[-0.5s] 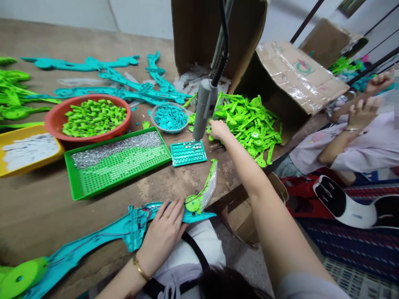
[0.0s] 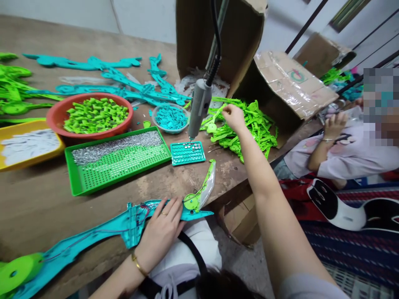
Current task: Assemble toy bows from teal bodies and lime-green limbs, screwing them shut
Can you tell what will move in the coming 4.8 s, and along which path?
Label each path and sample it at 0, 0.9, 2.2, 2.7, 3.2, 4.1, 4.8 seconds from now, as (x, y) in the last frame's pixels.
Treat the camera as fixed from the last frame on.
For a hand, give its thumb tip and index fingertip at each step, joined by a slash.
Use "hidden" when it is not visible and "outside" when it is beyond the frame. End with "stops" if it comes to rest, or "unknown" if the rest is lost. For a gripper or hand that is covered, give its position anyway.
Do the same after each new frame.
lime-green limb half with disc: hidden hidden (247, 116) (248, 161) (229, 167) (210, 179) (202, 183)
right hand: (222, 113)/(220, 112) (244, 117)/(252, 112) (244, 113)/(244, 117) (264, 140)/(259, 137) (220, 188)/(217, 172) (202, 205)/(198, 181) (194, 218)/(188, 194)

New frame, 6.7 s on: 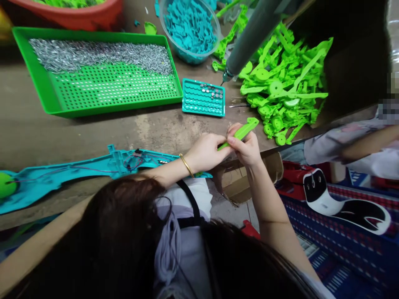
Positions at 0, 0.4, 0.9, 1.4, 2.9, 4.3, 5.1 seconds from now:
teal bow body with wiring: (118, 162) (118, 165) (119, 163) (114, 164) (119, 150) (140, 163) (125, 155)
lime-green limb half with disc: (235, 136) (233, 139) (232, 145) (238, 148) (228, 142) (221, 134) (220, 133)
left hand: (233, 147)/(227, 155) (235, 150)/(227, 156) (221, 162)/(213, 164) (208, 168)/(204, 163) (203, 166)/(197, 161) (134, 154)/(138, 151) (143, 164)/(147, 158)
right hand: (233, 136)/(230, 136) (255, 123)/(239, 125) (219, 156)/(220, 147) (212, 168)/(215, 155) (216, 164)/(212, 150) (184, 153)/(183, 150) (149, 146)/(147, 145)

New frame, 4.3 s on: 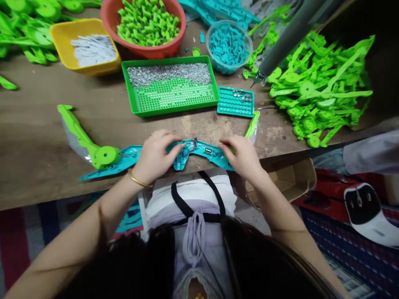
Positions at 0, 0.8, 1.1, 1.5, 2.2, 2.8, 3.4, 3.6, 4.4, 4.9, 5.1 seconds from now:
teal bow body with wiring: (184, 152) (172, 146) (172, 147) (173, 146) (175, 146) (174, 145) (179, 148) (179, 147) (179, 148) (182, 148) (180, 151)
left hand: (184, 143)/(184, 142) (187, 153)/(189, 149) (189, 152)/(190, 149) (187, 151)/(190, 150) (191, 155)/(193, 148) (191, 158)/(191, 147) (200, 156)/(198, 142) (200, 156)/(197, 142) (200, 154)/(197, 142) (174, 144)/(174, 135) (143, 126)/(147, 123)
right hand: (219, 146)/(218, 144) (191, 140)/(188, 140) (190, 142)/(186, 142) (190, 144)/(189, 144) (192, 139)/(190, 141) (203, 144)/(201, 139) (216, 153)/(213, 147) (217, 153)/(215, 150) (219, 152)/(218, 153) (222, 149)/(221, 144) (213, 144)/(211, 142)

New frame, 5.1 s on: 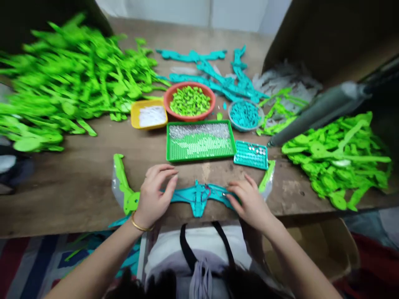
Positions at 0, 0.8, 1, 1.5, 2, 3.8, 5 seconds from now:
teal bow body with wiring: (198, 197) (191, 192) (192, 194) (192, 193) (193, 189) (207, 173) (180, 211)
teal bow cover shell: (223, 81) (223, 81) (223, 81) (223, 81) (223, 81) (216, 54) hidden
left hand: (175, 176)/(178, 172) (204, 195)/(204, 195) (204, 202)/(207, 198) (210, 204)/(209, 192) (210, 204)/(209, 191) (230, 73)/(232, 67) unknown
right hand: (229, 194)/(227, 191) (208, 188)/(208, 188) (206, 190)/(208, 189) (212, 184)/(210, 177) (209, 185)/(208, 182) (206, 181)/(208, 177) (194, 94)/(193, 92)

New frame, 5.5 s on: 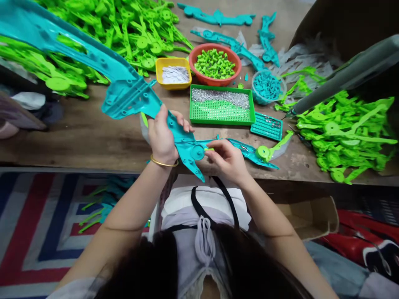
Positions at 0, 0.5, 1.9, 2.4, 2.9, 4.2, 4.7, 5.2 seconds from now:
teal bow cover shell: (128, 93) (128, 92) hidden (195, 160) (209, 167) (203, 164) (111, 138) (173, 181)
small green peg: (209, 149) (200, 161) hidden (245, 217) hidden (244, 223) hidden hidden
small green peg: hidden hidden hidden (226, 58) (188, 131) hidden hidden hidden
right hand: (205, 152)/(204, 148) (203, 165)/(198, 164) (214, 98)/(215, 106) (216, 60)/(219, 56) (188, 134)/(190, 134) (209, 173)/(206, 161) (148, 165)/(146, 146) (217, 172)/(209, 146)

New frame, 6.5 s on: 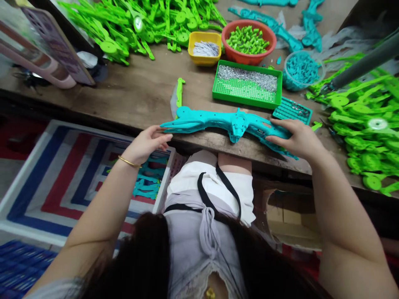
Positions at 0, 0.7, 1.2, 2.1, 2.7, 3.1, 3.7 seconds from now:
teal bow body with wiring: (237, 133) (237, 133) (237, 133) (237, 133) (236, 136) (239, 133) (244, 127)
lime-green limb half with disc: (315, 127) (315, 127) (315, 127) (315, 127) (315, 127) (315, 127) (309, 140)
left hand: (174, 138)/(170, 132) (165, 125)/(170, 129) (165, 124)/(175, 126) (164, 123)/(176, 126) (164, 124)/(172, 129) (270, 128)/(265, 125) (289, 148)/(273, 145)
right hand: (267, 139)/(268, 122) (265, 137)/(264, 124) (264, 139)/(264, 126) (264, 141)/(264, 126) (263, 142)/(263, 129) (284, 136)/(281, 126) (305, 146)/(303, 142)

